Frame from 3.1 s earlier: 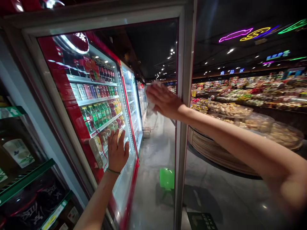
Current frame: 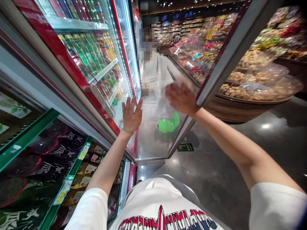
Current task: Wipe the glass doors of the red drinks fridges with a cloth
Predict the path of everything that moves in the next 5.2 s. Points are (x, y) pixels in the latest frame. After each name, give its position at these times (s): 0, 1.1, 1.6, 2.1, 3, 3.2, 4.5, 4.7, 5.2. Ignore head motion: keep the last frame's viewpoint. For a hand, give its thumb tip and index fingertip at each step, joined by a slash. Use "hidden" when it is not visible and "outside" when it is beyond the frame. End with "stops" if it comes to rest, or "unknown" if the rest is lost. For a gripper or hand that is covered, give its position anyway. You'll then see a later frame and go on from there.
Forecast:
white cloth: hidden (158, 101) (158, 88) (112, 100) hidden hidden (30, 11) outside (149, 37)
glass fridge door with silver frame: (146, 80) (146, 67) (140, 64) (138, 65) (125, 45) (131, 46) (129, 78) (128, 76) (131, 73)
left hand: (141, 110)/(141, 101) (135, 107)/(135, 96) (112, 107)/(109, 96) (102, 108)/(91, 96) (42, 34)/outside (63, 9)/outside (24, 28)/outside (54, 39)/outside (86, 70)/(68, 42)

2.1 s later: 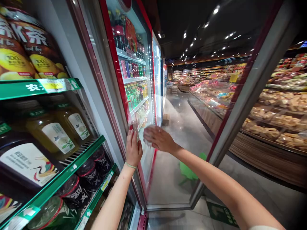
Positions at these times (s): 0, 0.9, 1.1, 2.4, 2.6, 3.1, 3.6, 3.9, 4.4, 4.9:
white cloth: (149, 135) outside outside (127, 87) (168, 59) (190, 94) (143, 133) (190, 119) (182, 134) (185, 114)
glass fridge door with silver frame: (177, 112) (183, 110) (188, 111) (178, 129) (177, 127) (174, 119) (169, 106) (170, 103) (171, 102) (169, 101)
left hand: (139, 142)/(137, 132) (128, 97)/(117, 78) (144, 86)/(135, 63) (124, 98)/(113, 76) (134, 101)/(128, 81) (141, 115)/(139, 101) (139, 126)/(139, 113) (158, 123)/(159, 113) (163, 121)/(162, 112) (161, 121)/(163, 111)
right hand: (151, 142)/(143, 135) (117, 26)/outside outside (128, 99)/(114, 85) (166, 73)/(164, 52) (182, 99)/(192, 84) (147, 139)/(138, 134) (184, 125)/(185, 115) (178, 139)/(177, 131) (178, 124)/(176, 115)

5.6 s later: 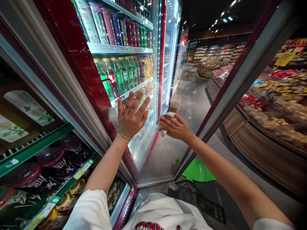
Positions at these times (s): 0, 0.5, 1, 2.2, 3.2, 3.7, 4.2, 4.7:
white cloth: (166, 122) (144, 142) (161, 128) (175, 132) (146, 152) (153, 163) (166, 139) (191, 142)
glass fridge door with silver frame: (158, 83) (158, 84) (162, 82) (173, 84) (164, 94) (175, 91) (175, 85) (177, 82)
left hand: (146, 111)/(149, 97) (146, 114)/(148, 100) (146, 117)/(148, 104) (141, 120)/(145, 107) (128, 128)/(135, 116) (137, 128)/(139, 114) (140, 138)/(140, 126) (146, 146)/(145, 135)
right hand: (164, 130)/(159, 122) (147, 145)/(138, 143) (157, 135)/(155, 126) (173, 137)/(172, 125) (151, 154)/(142, 150) (158, 163)/(148, 160) (164, 143)/(159, 132) (187, 147)/(185, 136)

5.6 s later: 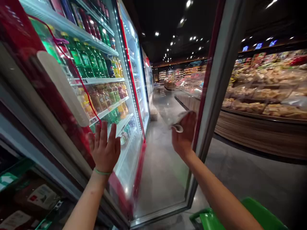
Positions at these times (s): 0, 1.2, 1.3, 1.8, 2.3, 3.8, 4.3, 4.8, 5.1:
white cloth: (182, 121) (181, 143) (157, 147) (143, 145) (103, 188) (123, 216) (134, 228) (139, 224) (140, 218)
glass fridge door with silver frame: (139, 64) (126, 115) (127, 116) (132, 139) (122, 172) (140, 156) (144, 162) (150, 156) (150, 156)
left hand: (118, 137)/(114, 124) (111, 151)/(107, 138) (110, 151)/(107, 139) (101, 162)/(100, 145) (89, 212)/(86, 198) (111, 229)/(111, 218) (121, 224)/(125, 214) (128, 229)/(132, 216) (129, 224)/(129, 213)
right hand: (172, 129)/(182, 115) (173, 146)/(184, 135) (155, 153)/(158, 142) (140, 153)/(138, 139) (106, 197)/(93, 189) (129, 222)/(120, 219) (137, 229)/(131, 229) outside (145, 223)/(138, 220)

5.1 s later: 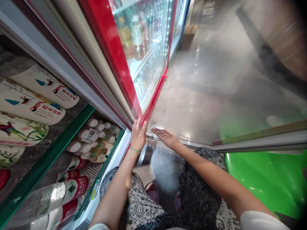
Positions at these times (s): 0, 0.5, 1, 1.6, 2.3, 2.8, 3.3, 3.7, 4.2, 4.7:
white cloth: (157, 130) (171, 130) (180, 132) (180, 129) (218, 133) (216, 134) (217, 132) (236, 122) (229, 108) (226, 99)
glass fridge door with silver frame: (209, 38) (222, 38) (221, 40) (214, 43) (212, 47) (209, 57) (215, 52) (224, 33) (211, 18) (204, 12)
left hand: (144, 131)/(145, 122) (155, 130)/(160, 123) (162, 128)/(166, 124) (165, 128)/(166, 120) (181, 129)/(188, 122) (181, 128)/(189, 123) (187, 128)/(195, 122) (188, 124)/(197, 116) (202, 110)/(220, 95) (199, 105)/(215, 89)
right hand: (164, 136)/(155, 131) (178, 136)/(166, 131) (181, 136)/(171, 130) (182, 133)/(176, 127) (210, 137)/(205, 130) (208, 137)/(207, 129) (208, 137)/(216, 130) (222, 126)/(246, 120) (223, 110)/(245, 101) (216, 101)/(239, 94)

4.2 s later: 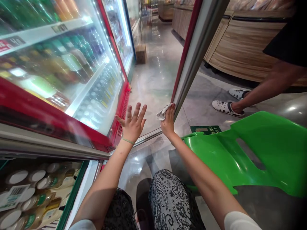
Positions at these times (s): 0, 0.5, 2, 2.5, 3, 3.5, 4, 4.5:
white cloth: (165, 111) (161, 104) hidden hidden (150, 110) (143, 106) (130, 113) (120, 118)
glass fridge door with silver frame: (106, 48) (99, 43) (104, 55) (106, 59) stops
left hand: (144, 120)/(145, 105) (141, 115)/(141, 101) (129, 125)/(125, 113) (129, 125)/(125, 113) (124, 127)/(121, 116) (117, 131)/(104, 122) (114, 133)/(102, 124) (107, 136)/(91, 128)
right hand: (164, 113)/(170, 103) (157, 107)/(167, 98) unknown

